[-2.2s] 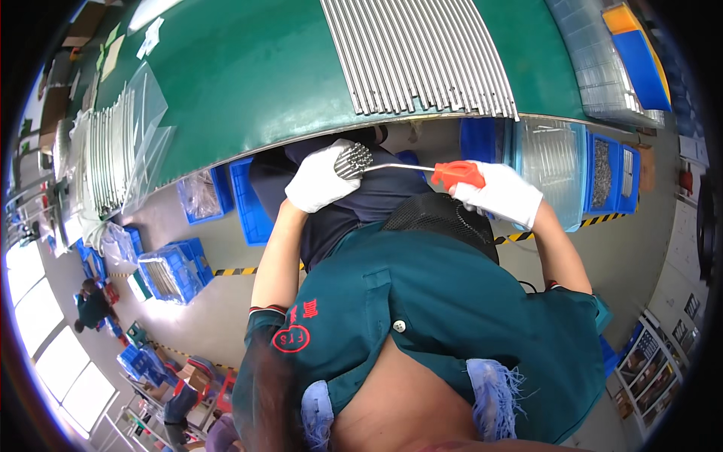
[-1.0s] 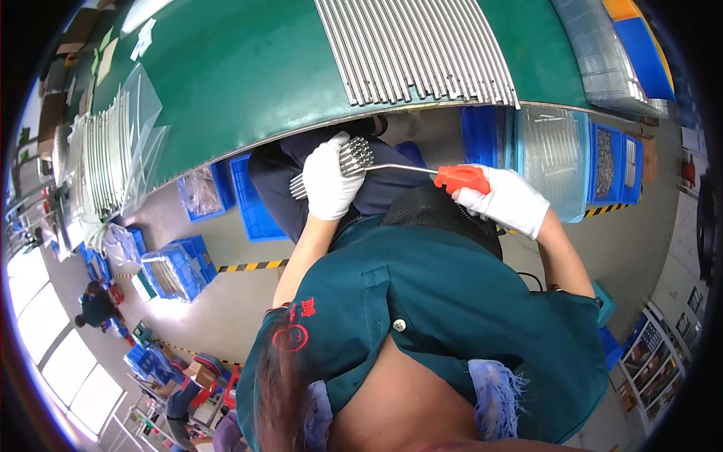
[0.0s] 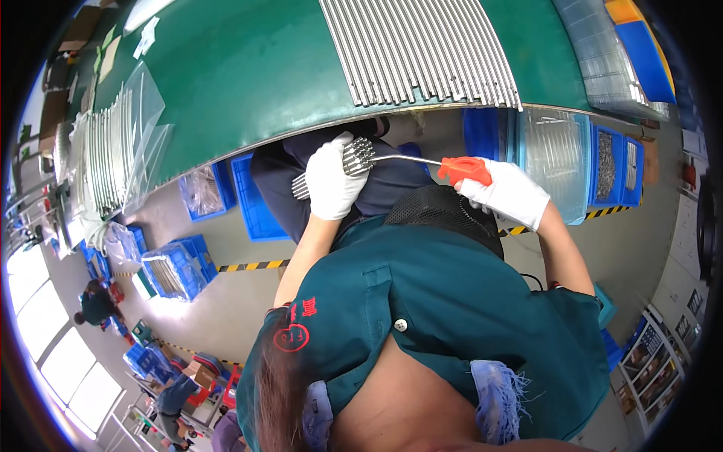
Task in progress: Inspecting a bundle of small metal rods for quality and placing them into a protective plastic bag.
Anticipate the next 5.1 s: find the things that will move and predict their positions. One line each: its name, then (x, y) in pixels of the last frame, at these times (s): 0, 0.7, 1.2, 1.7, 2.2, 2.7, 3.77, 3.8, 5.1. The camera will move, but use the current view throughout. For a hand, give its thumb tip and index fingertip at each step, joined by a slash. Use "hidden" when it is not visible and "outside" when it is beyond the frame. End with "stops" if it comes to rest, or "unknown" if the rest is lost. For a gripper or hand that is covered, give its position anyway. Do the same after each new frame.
right hand: (457, 182)/(456, 171) (453, 186)/(452, 168) (455, 181)/(453, 162) (453, 180)/(456, 162) (453, 174)/(453, 154) (449, 174)/(451, 155) (451, 184)/(453, 165) stops

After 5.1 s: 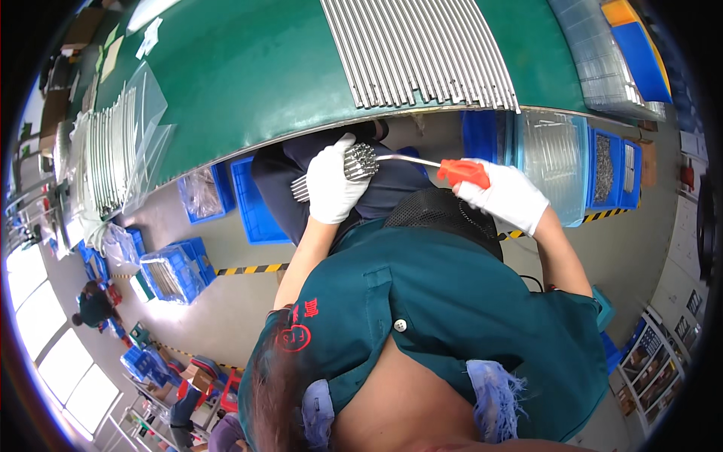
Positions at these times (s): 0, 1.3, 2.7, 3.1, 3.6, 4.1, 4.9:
bundle of small metal rods: (350, 166) (346, 160) (334, 161) (308, 206) (316, 198) (305, 217) (314, 223)
red air blow gun with metal nozzle: (460, 172) (537, 202) (519, 231) hidden hidden hidden hidden
left hand: (363, 161)/(352, 136) (363, 158)/(350, 132) (349, 172)/(335, 146) (334, 217)/(311, 186) (343, 209)/(308, 175) (337, 221)/(299, 194) (341, 221)/(309, 199)
right hand: (454, 189)/(453, 170) (529, 204)/(536, 195) (486, 191)/(494, 189) (316, 233)/(288, 182) (313, 226)/(298, 182) (307, 239)/(289, 199) (319, 246)/(287, 210)

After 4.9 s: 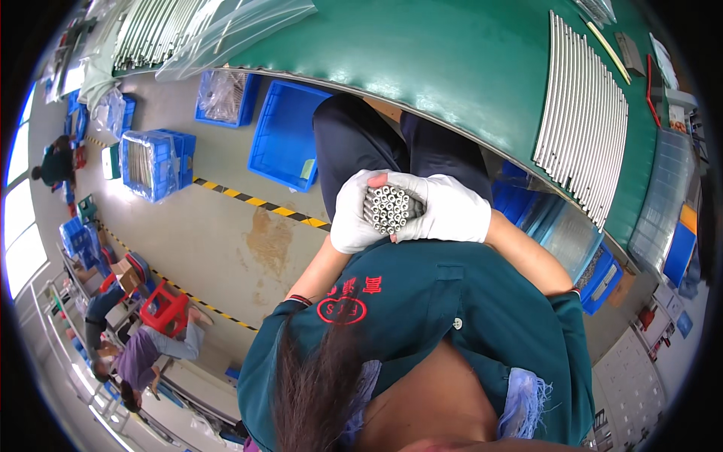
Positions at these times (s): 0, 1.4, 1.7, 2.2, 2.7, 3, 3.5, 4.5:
bundle of small metal rods: (387, 209) (388, 211) (389, 212) (390, 199) (387, 180) (317, 168) (484, 195) outside
left hand: (407, 218)/(387, 178) (388, 236)/(399, 200) (387, 235)/(400, 196) (392, 226)/(409, 189) (392, 194)/(395, 168) (300, 142)/(298, 127) (446, 13)/(469, 33) (535, 45)/outside
right hand: (391, 240)/(369, 181) (392, 242)/(374, 185) (394, 243)/(377, 188) (388, 229)/(377, 174) (395, 220)/(387, 153) (431, 201)/(422, 170) (430, 230)/(486, 219) unknown

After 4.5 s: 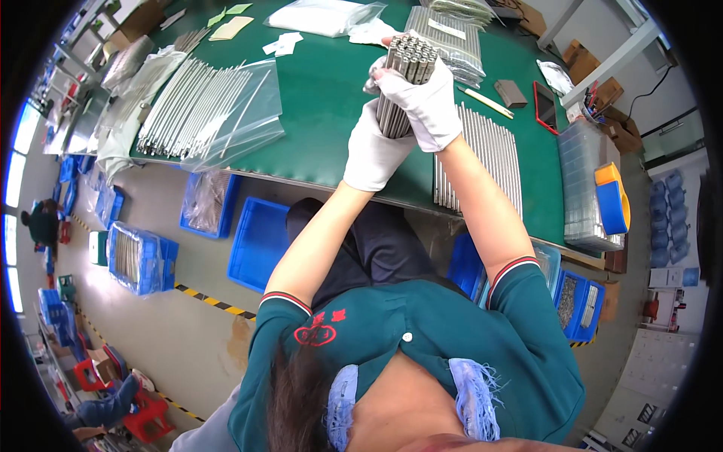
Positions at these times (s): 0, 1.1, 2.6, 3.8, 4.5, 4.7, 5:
bundle of small metal rods: (403, 85) (378, 232) (388, 236) (387, 241) stops
red air blow gun with metal nozzle: hidden hidden (484, 337) (502, 282) (462, 257) (464, 255) (462, 262)
left hand: (420, 128)/(389, 97) (372, 244)/(366, 227) (394, 241)/(396, 224) (394, 249)/(394, 229) (388, 257)/(391, 234) stops
right hand: (369, 75)/(379, 41) (377, 255)/(378, 216) (464, 353)/(467, 361) (504, 299)/(504, 274) (465, 269)/(466, 254) (467, 264)/(467, 253) (465, 271)/(462, 262)

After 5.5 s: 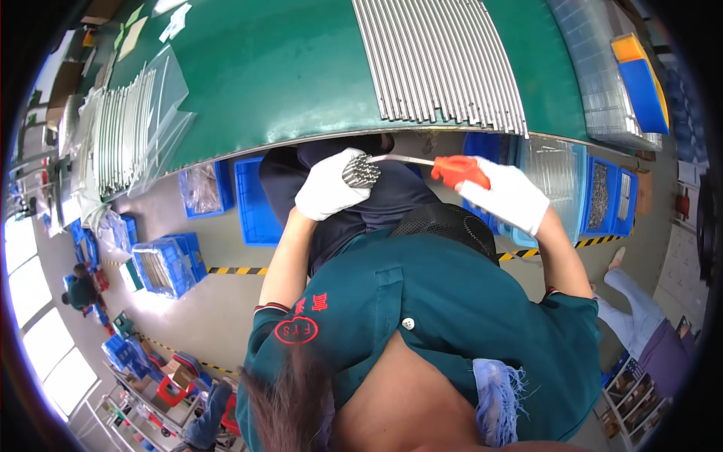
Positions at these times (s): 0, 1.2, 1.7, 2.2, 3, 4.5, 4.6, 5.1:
red air blow gun with metal nozzle: (456, 171) (465, 177) (467, 187) (467, 189) (461, 186) (459, 171) (459, 171) (465, 181)
left hand: (366, 186)/(364, 161) (368, 182)/(366, 161) (369, 183)/(366, 160) (374, 174)/(366, 156) (375, 174)/(366, 154) unknown
right hand: (456, 187)/(456, 160) (464, 195)/(464, 177) (469, 202)/(468, 180) (466, 209)/(465, 185) (463, 204)/(466, 178) (458, 193)/(462, 168) (459, 191)/(462, 166) (465, 200)/(466, 180)

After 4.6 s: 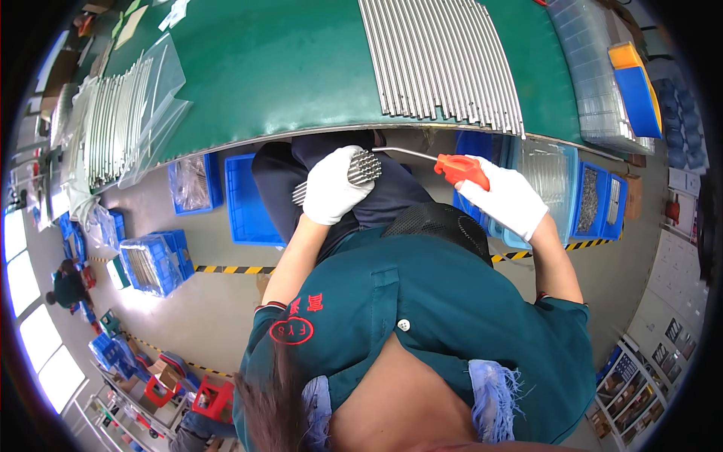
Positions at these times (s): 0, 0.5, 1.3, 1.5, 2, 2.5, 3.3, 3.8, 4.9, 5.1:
bundle of small metal rods: (354, 172) (353, 168) (351, 161) (352, 160) (356, 165) (350, 168) (295, 194) (305, 201) (310, 207) (307, 208)
red air blow gun with metal nozzle: (456, 169) (462, 180) (540, 210) (517, 228) (515, 237) (507, 266) hidden hidden hidden hidden
left hand: (371, 174)/(361, 151) (366, 170)/(361, 149) (363, 166)/(355, 146) (362, 167)/(355, 146) (367, 170)/(367, 155) (368, 171)/(359, 148) (319, 206)/(291, 175) (329, 205)/(300, 180) (333, 217)/(307, 190) (324, 231)/(318, 193)
right hand: (456, 190)/(458, 166) (461, 199)/(461, 180) (528, 213)/(531, 208) (507, 230)/(516, 223) (503, 246)/(509, 247) (438, 175)/(424, 171) (305, 219)/(285, 172) (316, 222)/(290, 184) (313, 234)/(290, 194) (311, 233)/(288, 194)

